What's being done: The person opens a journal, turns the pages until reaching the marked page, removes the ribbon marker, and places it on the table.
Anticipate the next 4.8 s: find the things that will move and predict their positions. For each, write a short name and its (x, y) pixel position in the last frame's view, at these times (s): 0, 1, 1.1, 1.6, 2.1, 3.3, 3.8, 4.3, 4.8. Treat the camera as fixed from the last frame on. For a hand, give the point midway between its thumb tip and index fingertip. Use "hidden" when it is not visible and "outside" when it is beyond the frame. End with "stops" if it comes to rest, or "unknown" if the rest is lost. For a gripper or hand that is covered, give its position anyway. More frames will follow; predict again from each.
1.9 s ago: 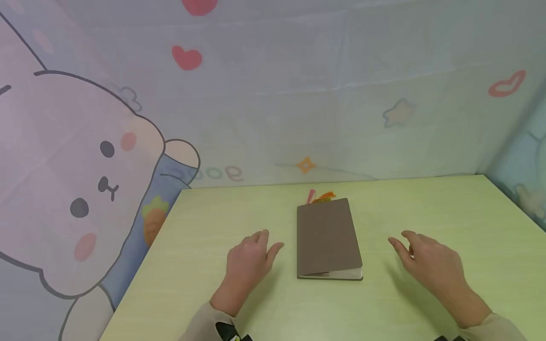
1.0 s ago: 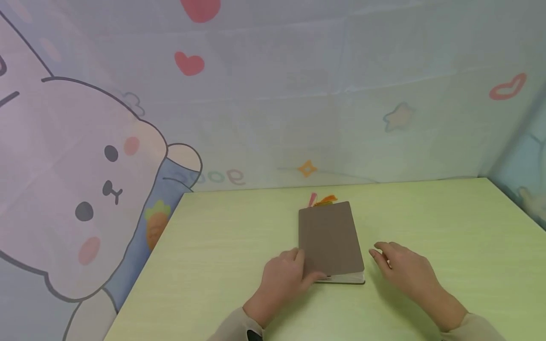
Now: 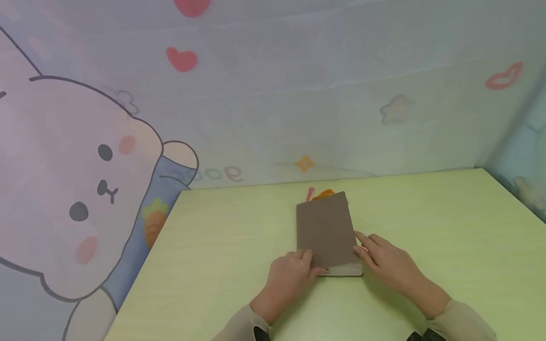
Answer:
brown journal: (328, 234) (326, 236) (325, 236) (313, 236) (306, 236) (298, 239) (300, 240) (300, 239) (300, 235)
left hand: (311, 261) (296, 238) (293, 238) (278, 235) (273, 240) (275, 256) unknown
right hand: (348, 238) (343, 245) (343, 247) (344, 252) (343, 254) (339, 254) (337, 256) (336, 255) (336, 245)

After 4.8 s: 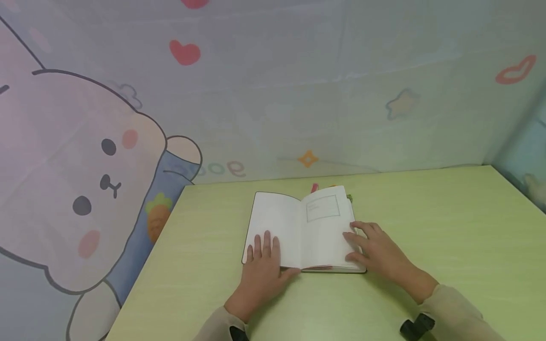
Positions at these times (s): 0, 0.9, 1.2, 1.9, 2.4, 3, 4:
left hand: (284, 247) (286, 246) (289, 246) (294, 242) (294, 230) (285, 227) (280, 239)
right hand: (339, 242) (336, 245) (333, 243) (328, 231) (332, 220) (336, 227) (340, 240)

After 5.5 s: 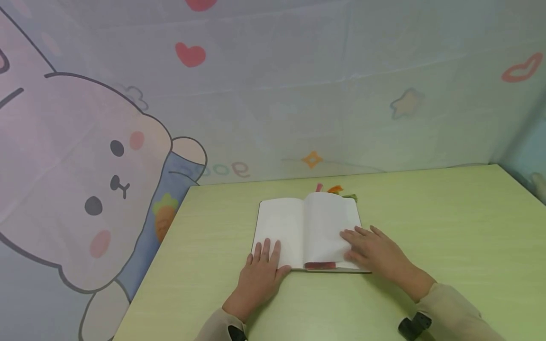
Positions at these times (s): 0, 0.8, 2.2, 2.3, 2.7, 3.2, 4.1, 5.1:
red bookmark with pink ribbon: (320, 265) (320, 265) (320, 265) (320, 265) (320, 265) (320, 265) (321, 229) (321, 229)
right hand: (338, 241) (328, 233) (320, 227) (321, 227) (328, 221) (333, 214) (328, 215) (325, 222)

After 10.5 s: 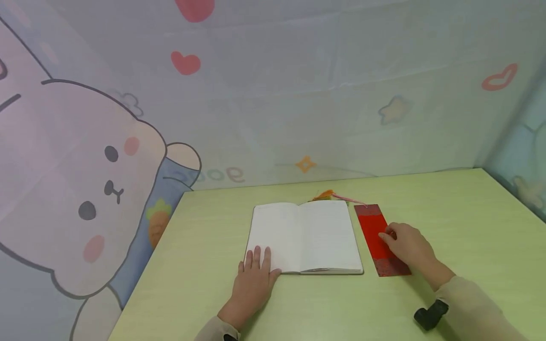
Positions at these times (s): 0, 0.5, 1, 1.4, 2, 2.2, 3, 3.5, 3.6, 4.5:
right hand: (375, 233) (362, 238) (349, 244) (344, 249) (342, 246) (342, 244) (335, 242) (333, 240) (332, 238) (316, 232)

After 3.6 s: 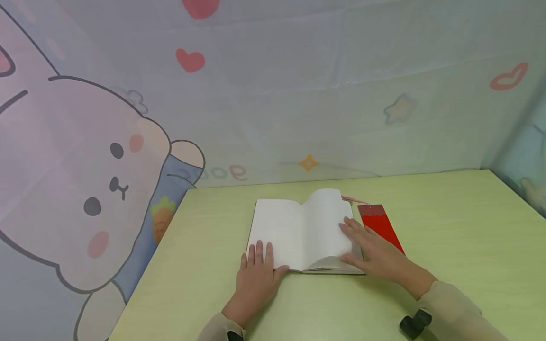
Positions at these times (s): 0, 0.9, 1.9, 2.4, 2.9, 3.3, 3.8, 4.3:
left hand: (276, 249) (293, 240) (286, 234) (290, 240) (290, 245) (290, 248) unknown
right hand: (334, 238) (318, 231) (325, 232) (336, 242) (342, 250) unknown

